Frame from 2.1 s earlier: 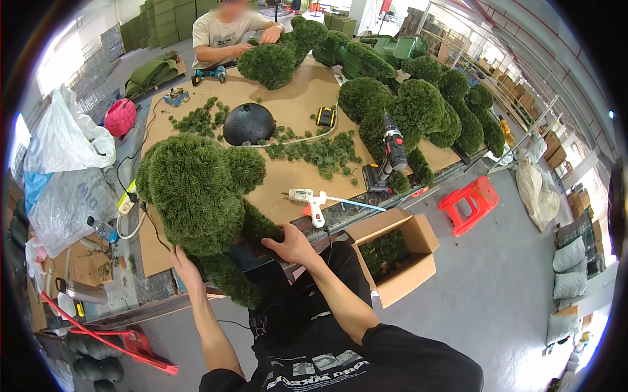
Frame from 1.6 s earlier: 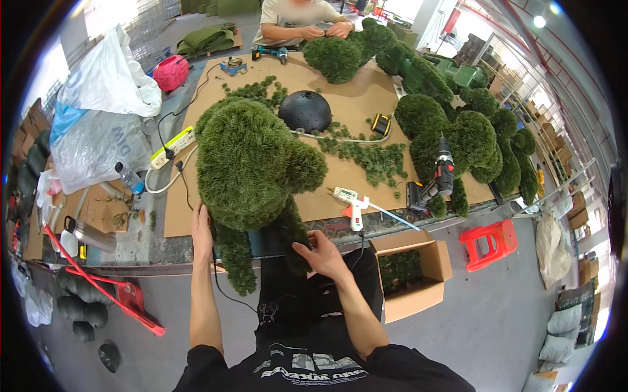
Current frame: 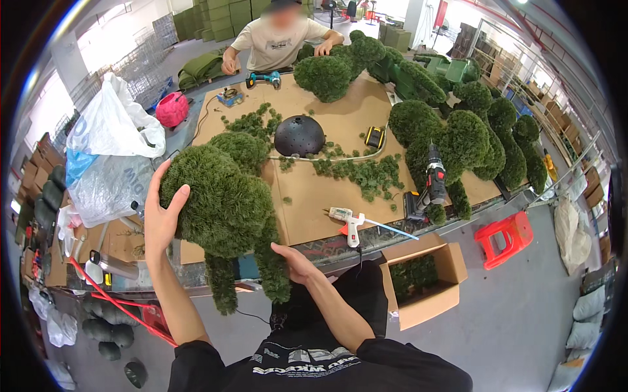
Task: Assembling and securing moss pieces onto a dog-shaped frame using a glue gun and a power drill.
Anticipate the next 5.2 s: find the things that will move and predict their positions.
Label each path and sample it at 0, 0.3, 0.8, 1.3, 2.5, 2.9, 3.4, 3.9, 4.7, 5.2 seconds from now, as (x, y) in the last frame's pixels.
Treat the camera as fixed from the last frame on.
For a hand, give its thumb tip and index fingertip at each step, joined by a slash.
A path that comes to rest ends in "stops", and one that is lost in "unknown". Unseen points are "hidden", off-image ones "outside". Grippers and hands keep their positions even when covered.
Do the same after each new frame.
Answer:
moss-covered dog figure: (226, 204) (225, 199) (245, 215) (245, 238) (246, 236) (249, 228) (255, 218) (281, 227) (329, 237) (324, 243)
left hand: (185, 186)/(171, 162) (172, 174)/(161, 155) (146, 252)/(140, 232) (164, 291)/(165, 273) (155, 276)/(158, 258) (163, 280)/(173, 259) (168, 265)/(180, 245) (144, 257)/(156, 238) (182, 187)/(199, 168) (190, 190)/(203, 171)
right hand: (271, 242)/(263, 252) (273, 242)/(268, 238) (294, 254)/(302, 227) (291, 275)/(309, 249) (330, 178)/(321, 196) (312, 154)/(299, 163) (319, 151)/(301, 158) (366, 189)/(336, 175) (400, 246)/(379, 224) (402, 253)/(384, 232)

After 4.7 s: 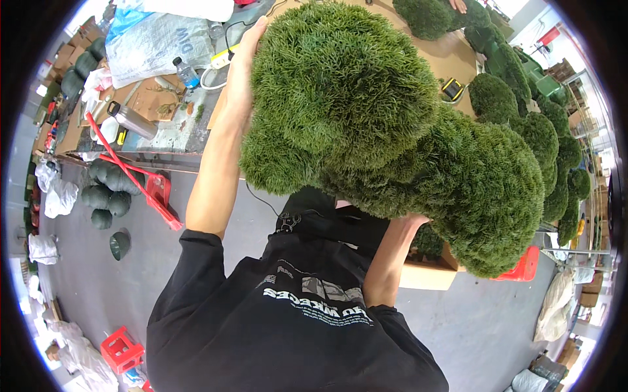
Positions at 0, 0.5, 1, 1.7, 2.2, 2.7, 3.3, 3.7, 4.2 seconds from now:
moss-covered dog figure: (392, 142) (383, 147) (355, 247) (353, 213) (358, 211) (390, 206) (388, 205) (385, 203) (383, 200)
left hand: (254, 25)/(276, 21) (264, 27)/(280, 24) (303, 155)/(332, 133) (325, 126)/(325, 117) (371, 202)/(374, 175) (362, 215)/(370, 215) (361, 249)/(354, 220) (347, 257)/(346, 227) (348, 253)/(345, 230)
right hand: (447, 194)/(436, 161) (442, 203)/(436, 173) (389, 314)/(384, 290) (387, 244)/(367, 227) (375, 267)/(369, 264) (368, 217)/(413, 186) (367, 211)/(403, 184) (369, 212)/(400, 188) (360, 228)/(367, 216)

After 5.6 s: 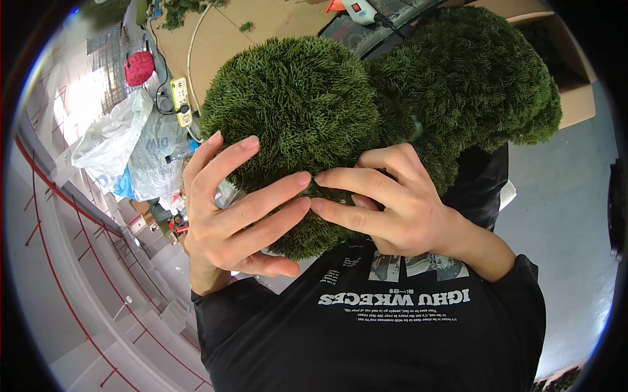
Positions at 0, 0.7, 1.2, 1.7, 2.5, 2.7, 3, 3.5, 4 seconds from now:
moss-covered dog figure: (363, 118) (383, 127) (339, 149) (342, 151) (339, 135) (344, 127) (344, 121) (344, 121) (339, 118)
black and red cordless drill: hidden hidden hidden hidden (487, 250) (471, 248) (460, 244) (461, 248) (475, 261)
left hand: (308, 272)/(295, 198) (311, 225)/(296, 190) (326, 214)/(330, 172) (326, 226)/(321, 192) (311, 251)/(310, 202) (311, 251)/(311, 205) (310, 255)/(307, 205) (305, 255)/(307, 207) (304, 248)/(305, 208)

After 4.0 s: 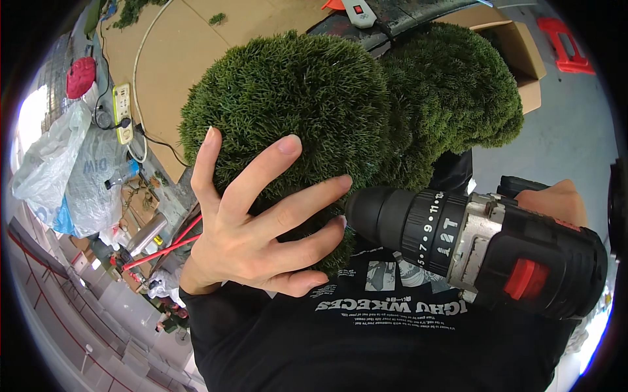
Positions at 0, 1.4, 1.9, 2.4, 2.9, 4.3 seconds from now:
moss-covered dog figure: (353, 122) (379, 129) (374, 135) (382, 118) (396, 147) (375, 153)
white hot glue gun: (357, 11) (357, 11) (357, 11) (357, 11) outside (533, 83)
left hand: (333, 276)/(310, 229) (336, 251)/(333, 213) (340, 259)/(334, 211) (331, 255)/(332, 210) (340, 261)/(330, 188) (344, 258)/(340, 203)

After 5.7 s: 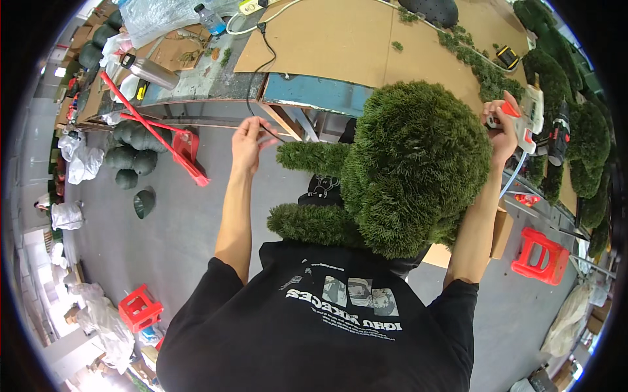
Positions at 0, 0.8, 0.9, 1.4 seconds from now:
white hot glue gun: (526, 116) (479, 96) (517, 109) (497, 108)
left hand: (258, 118)/(268, 123) (286, 126)/(290, 134) (272, 116)/(280, 125) (335, 128)/(343, 139)
right hand: (498, 109)/(500, 89) (459, 103)/(444, 81) (482, 101)/(479, 78) (479, 117)/(460, 90)

